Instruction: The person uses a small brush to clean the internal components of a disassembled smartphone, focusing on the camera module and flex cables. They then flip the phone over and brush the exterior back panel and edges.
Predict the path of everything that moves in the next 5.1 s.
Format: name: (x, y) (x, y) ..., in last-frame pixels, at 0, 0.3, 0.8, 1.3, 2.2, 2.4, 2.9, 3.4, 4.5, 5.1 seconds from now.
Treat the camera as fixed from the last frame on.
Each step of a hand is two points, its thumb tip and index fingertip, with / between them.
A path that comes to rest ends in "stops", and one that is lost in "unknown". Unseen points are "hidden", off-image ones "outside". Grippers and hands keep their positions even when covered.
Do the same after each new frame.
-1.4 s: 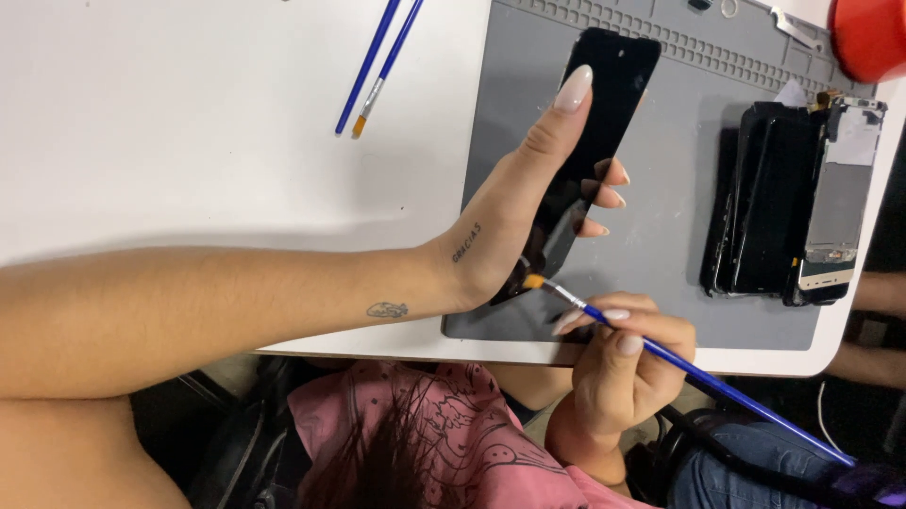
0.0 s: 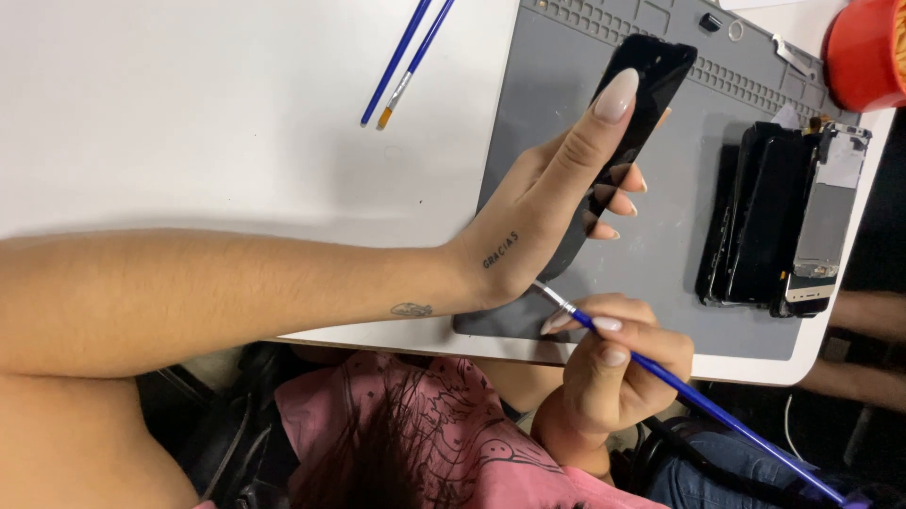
black smartphone screen panel: (606, 163) (605, 173) (610, 179) (614, 187) (629, 215) (638, 216) (633, 223) (614, 239) (605, 264) (610, 277)
blue-handled flat paintbrush: (684, 389) (676, 395) (715, 364) (702, 383) (718, 385) (702, 391) (714, 390) (764, 376) (837, 348) (842, 339)
left hand: (613, 94)/(656, 158) (614, 101)/(667, 100) (617, 106)/(673, 150) (630, 108)/(679, 166) (651, 129)/(660, 255) (663, 127)/(659, 264) (655, 136)/(665, 268) (640, 149)/(680, 236) (634, 170)/(666, 267) (648, 191)/(662, 289)
right hand: (614, 341)/(610, 330) (610, 347)/(607, 333) (669, 307)/(673, 304) (661, 342)/(658, 331) (671, 333)/(669, 322) (670, 358)/(665, 341) (660, 337)/(662, 320) (731, 314)/(727, 306) (813, 278)/(791, 279) (814, 287)/(807, 270)

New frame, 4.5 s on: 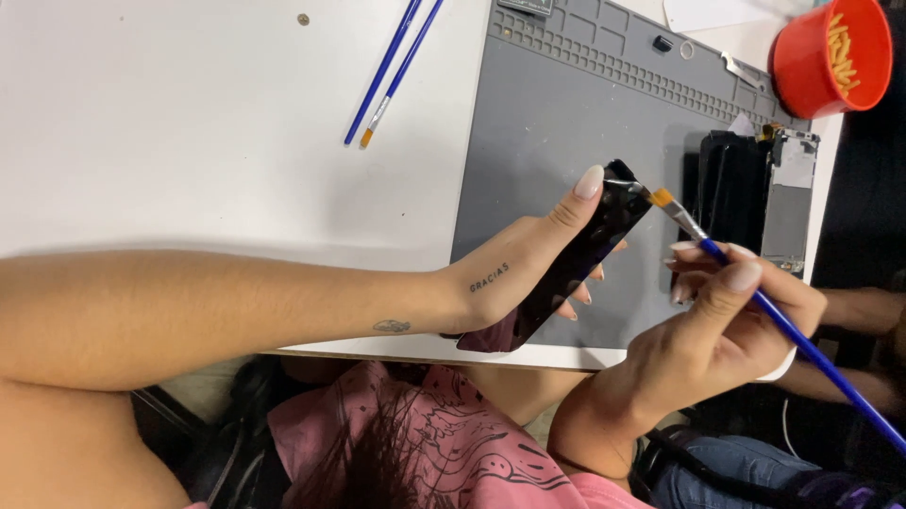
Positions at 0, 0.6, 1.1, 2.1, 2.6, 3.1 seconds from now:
black smartphone screen panel: (572, 260) (576, 271) (572, 268) (567, 259) (569, 255) (563, 236)
blue-handled flat paintbrush: (784, 325) (783, 314) (766, 342) (689, 376) (681, 382) (687, 375)
left hand: (584, 171)/(631, 262) (597, 189)/(628, 282) (590, 181)/(623, 276) (587, 168)/(620, 268) (582, 166)/(621, 258) (568, 145)/(621, 236)
right hand: (757, 262)/(742, 265) (752, 267)/(750, 255) (733, 286)/(739, 280) (623, 336)/(621, 320) (610, 344)/(606, 334) (637, 330)/(638, 320)

